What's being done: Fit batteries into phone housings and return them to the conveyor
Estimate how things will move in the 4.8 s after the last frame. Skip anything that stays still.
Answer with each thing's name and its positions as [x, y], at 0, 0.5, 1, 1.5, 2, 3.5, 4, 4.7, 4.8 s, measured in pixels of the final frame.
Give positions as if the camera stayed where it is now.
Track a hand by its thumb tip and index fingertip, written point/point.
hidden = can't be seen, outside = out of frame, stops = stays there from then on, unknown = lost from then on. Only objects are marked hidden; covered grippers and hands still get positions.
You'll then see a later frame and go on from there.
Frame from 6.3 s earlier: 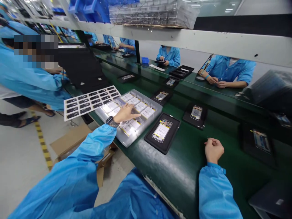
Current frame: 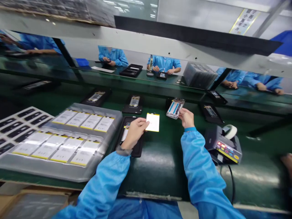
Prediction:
phone housing: [175, 109] [164, 133] [160, 137] [162, 141] [163, 142] [164, 143] [165, 145] [158, 141] [158, 140]
white battery with yellow edges: [153, 122] [164, 132] [160, 139] [162, 144] [162, 145] [164, 146] [164, 148] [159, 144] [158, 143]
left hand: [152, 124]/[146, 124] [164, 133]/[159, 134] [163, 132]/[161, 134] [166, 135]/[163, 136] [164, 138]/[162, 140] [166, 138]/[164, 141] [167, 138]/[165, 141] [161, 132]/[159, 135] [160, 132]/[159, 134]
right hand: [179, 110]/[179, 109] [170, 134]/[169, 132] [165, 138]/[165, 137] [165, 137]/[166, 137] [167, 139]/[167, 141] [168, 139]/[169, 143] [168, 138]/[168, 142] [225, 158]/[226, 164] [223, 156]/[224, 164]

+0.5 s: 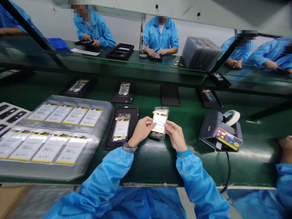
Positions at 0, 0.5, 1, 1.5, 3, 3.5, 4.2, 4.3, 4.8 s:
phone housing: [159, 123] [155, 127] [157, 132] [158, 133] [159, 134] [160, 136] [153, 132] [152, 131] [159, 128]
white battery with yellow edges: [159, 122] [154, 129] [156, 135] [157, 136] [159, 137] [159, 139] [153, 134] [153, 133] [159, 130]
left hand: [159, 123]/[154, 124] [158, 122]/[156, 124] [160, 126]/[159, 126] [159, 128]/[157, 131] [161, 129]/[159, 131] [162, 129]/[160, 131] [156, 123]/[153, 125] [155, 123]/[153, 124] [160, 126]/[159, 124]
right hand: [165, 124]/[165, 121] [159, 129]/[159, 128] [160, 128]/[161, 127] [162, 129]/[162, 131] [163, 130]/[164, 133] [163, 129]/[163, 132] [224, 146]/[223, 151] [222, 144]/[221, 151] [220, 147]/[223, 153]

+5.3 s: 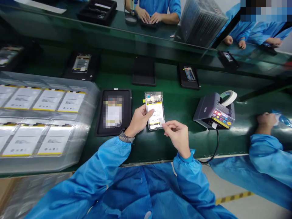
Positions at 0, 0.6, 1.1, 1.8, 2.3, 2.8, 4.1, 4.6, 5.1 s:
phone housing: [155, 111] [152, 110] [151, 110] [154, 110] [158, 92] [135, 61] [112, 64] stops
phone housing: [189, 74] [189, 74] [189, 74] [189, 74] [189, 74] [179, 69] hidden [171, 75] [157, 103]
white battery with yellow edges: [155, 114] [152, 113] [152, 112] [155, 112] [158, 94] [135, 63] [112, 65] stops
white battery with yellow edges: outside outside outside outside outside hidden outside [25, 137] [89, 121]
left hand: [156, 109]/[155, 106] [156, 109]/[155, 106] [156, 109]/[154, 105] [154, 108]/[154, 104] [154, 103]/[151, 94] [138, 73]/[133, 69] [4, 137]/outside [29, 138]/[11, 145] unknown
right hand: [162, 124]/[164, 127] [159, 121]/[162, 125] [158, 121]/[161, 125] [157, 116]/[158, 117] [153, 101]/[155, 103] [173, 74]/[174, 74] unknown

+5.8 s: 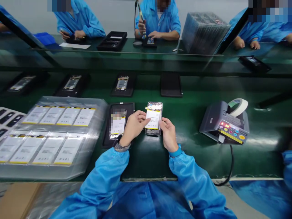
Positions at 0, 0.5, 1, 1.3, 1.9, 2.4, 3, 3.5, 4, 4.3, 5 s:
phone housing: [154, 119] [150, 121] [153, 124] [152, 124] [153, 125] [153, 125] [153, 126] [153, 127] [149, 126] [154, 126] [152, 126]
white battery with yellow edges: [153, 119] [150, 121] [152, 127] [151, 128] [152, 129] [152, 129] [153, 130] [152, 130] [149, 127] [154, 127] [153, 128]
left hand: [152, 120]/[147, 117] [152, 117]/[151, 116] [156, 120]/[155, 118] [155, 120]/[154, 119] [155, 121]/[154, 121] [155, 121]/[155, 121] [155, 123]/[155, 123] [156, 122]/[155, 122] [152, 116]/[150, 120] [156, 123]/[155, 120] [156, 124]/[155, 120]
right hand: [160, 121]/[160, 119] [156, 123]/[157, 122] [157, 121]/[158, 122] [156, 122]/[157, 124] [156, 123]/[158, 124] [156, 123]/[158, 125] [158, 123]/[160, 129] [157, 122]/[159, 127] [219, 142]/[217, 146] [227, 140]/[226, 146] [223, 139]/[225, 145]

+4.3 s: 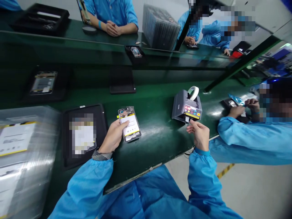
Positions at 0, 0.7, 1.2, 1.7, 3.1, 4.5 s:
phone housing: [129, 124] [128, 124] [132, 122] [131, 121] [130, 121] [97, 80]
white battery with yellow edges: [130, 125] [129, 126] [133, 124] [131, 123] [131, 122] [98, 82]
small piece of white tape: [188, 120] [187, 120] [147, 132] [139, 131] hidden hidden
left hand: [132, 120]/[130, 118] [132, 121]/[130, 118] [136, 125]/[133, 116] [135, 124]/[131, 116] [134, 125]/[131, 116] [103, 82]/[90, 78]
right hand: [190, 120]/[190, 124] [187, 120]/[189, 124] [148, 132]/[151, 134] [137, 130]/[142, 132] [134, 128]/[138, 128] [133, 119]/[131, 122]

